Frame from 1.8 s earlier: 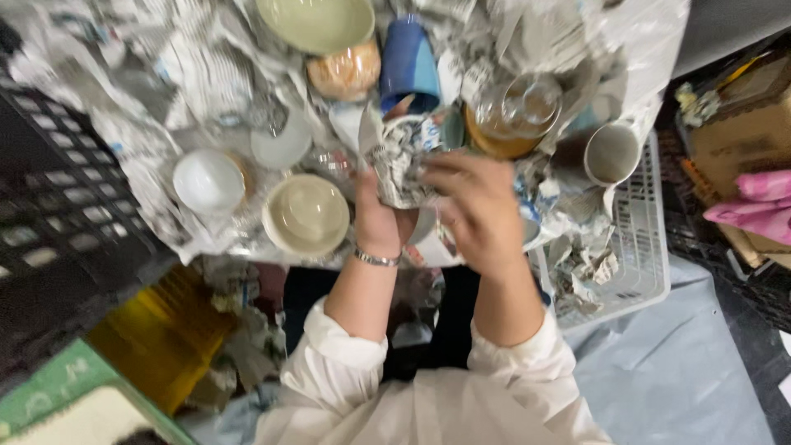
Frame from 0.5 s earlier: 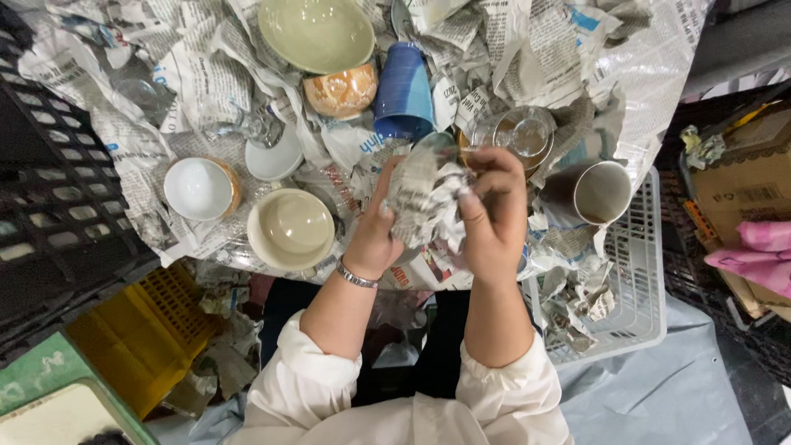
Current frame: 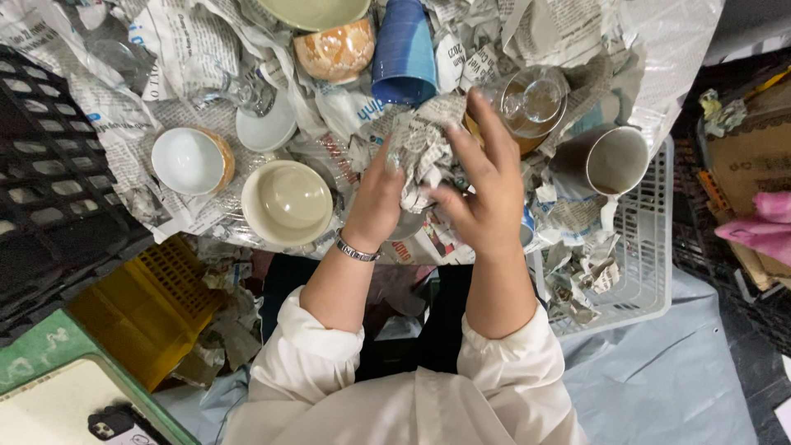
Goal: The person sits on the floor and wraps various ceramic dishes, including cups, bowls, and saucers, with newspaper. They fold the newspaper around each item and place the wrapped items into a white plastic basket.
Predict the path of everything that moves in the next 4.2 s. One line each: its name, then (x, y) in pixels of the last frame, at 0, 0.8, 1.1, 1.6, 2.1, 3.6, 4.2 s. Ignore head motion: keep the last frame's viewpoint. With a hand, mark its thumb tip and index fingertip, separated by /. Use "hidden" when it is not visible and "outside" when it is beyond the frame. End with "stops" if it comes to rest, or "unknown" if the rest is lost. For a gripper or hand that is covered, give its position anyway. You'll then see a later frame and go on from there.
large newspaper sheet: (424, 151) (437, 160) (450, 171) (489, 182) (401, 117) (399, 133) (377, 141)
left hand: (397, 164)/(414, 123) (406, 162)/(415, 122) (416, 162)/(437, 146) (420, 183)/(438, 183) (383, 163)/(382, 124) (348, 135)/(381, 109) (329, 145)/(361, 136)
right hand: (420, 187)/(454, 122) (460, 163)/(476, 164) (537, 157)/(530, 157) (584, 146)/(574, 126) (416, 161)/(436, 135) (440, 183)/(459, 159) (489, 179)/(469, 194)

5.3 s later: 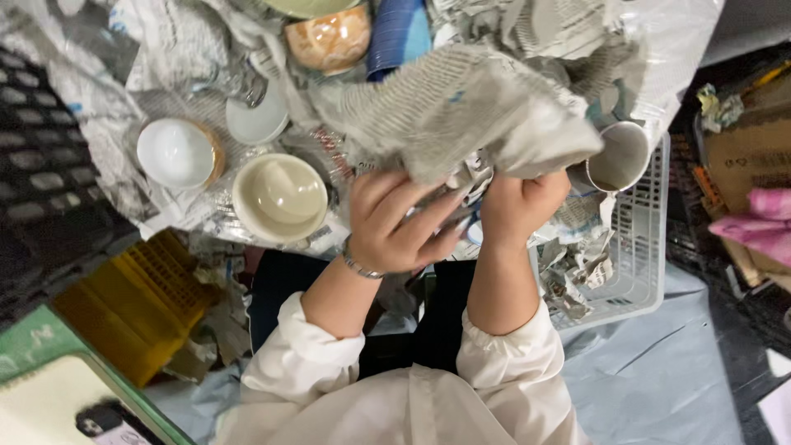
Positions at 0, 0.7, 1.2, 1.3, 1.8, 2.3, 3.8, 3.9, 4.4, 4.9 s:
small red bowl with cream interior: hidden (379, 128) outside outside outside outside stops
large newspaper sheet: (463, 111) (569, 97) (600, 89) (578, 75) (580, 110) (487, 277) (453, 419) (453, 431) (450, 393) (476, 368)
small newspaper piece with blue headline: (347, 93) (347, 93) (347, 93) (347, 93) (347, 93) hidden (357, 218) (381, 259) (423, 317) (431, 287)
left hand: (462, 230)/(456, 190) (362, 142)/(341, 92) outside outside outside (392, 217)/(374, 188) (349, 266)/(323, 247) (369, 301)/(348, 277) (417, 333)/(422, 309) (410, 307)/(403, 280)
right hand: (512, 141)/(513, 130) (589, 154)/(586, 112) (627, 139)/(632, 112) (609, 137)/(634, 106) (606, 158)/(630, 138) (538, 292)/(537, 276) (488, 388)/(488, 392) (496, 398)/(485, 384) (460, 362)/(460, 344) (486, 333)/(473, 322)

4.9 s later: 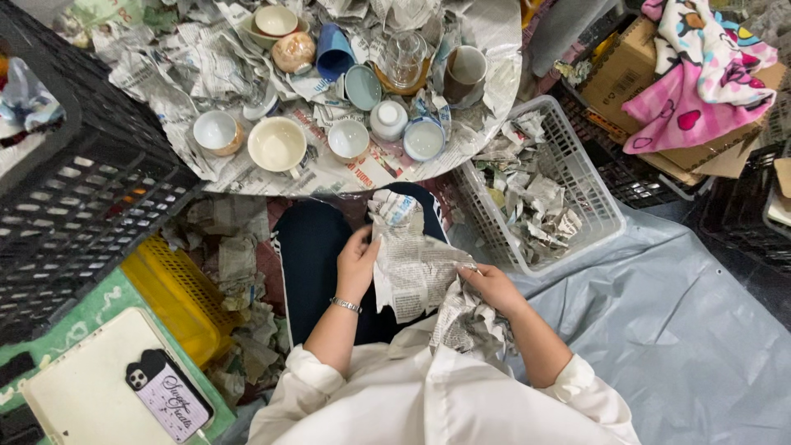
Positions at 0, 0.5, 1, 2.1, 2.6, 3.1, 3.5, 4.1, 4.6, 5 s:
large newspaper sheet: (470, 319) (463, 318) (435, 292) (421, 248) (405, 241) (422, 252) (423, 242) (423, 220) (413, 230) (417, 230)
small newspaper piece with blue headline: (408, 253) (417, 232) (403, 204) (387, 187) stops
left hand: (379, 240)/(372, 225) (438, 267)/(444, 242) (434, 270)/(428, 228) (415, 265)/(414, 241) (420, 282)/(415, 238) (412, 306)/(433, 281) (433, 268)/(427, 241) (441, 258)/(430, 214) (426, 265)/(419, 238) (428, 272)/(407, 221)
right hand: (461, 271)/(452, 275) (464, 272)/(462, 277) (471, 237)/(451, 242) (439, 240)/(444, 222) (448, 236)/(438, 236) (438, 248)/(445, 220) (450, 233)/(448, 230) (364, 258)/(352, 233) (428, 234)/(426, 209) (427, 271)/(428, 233)

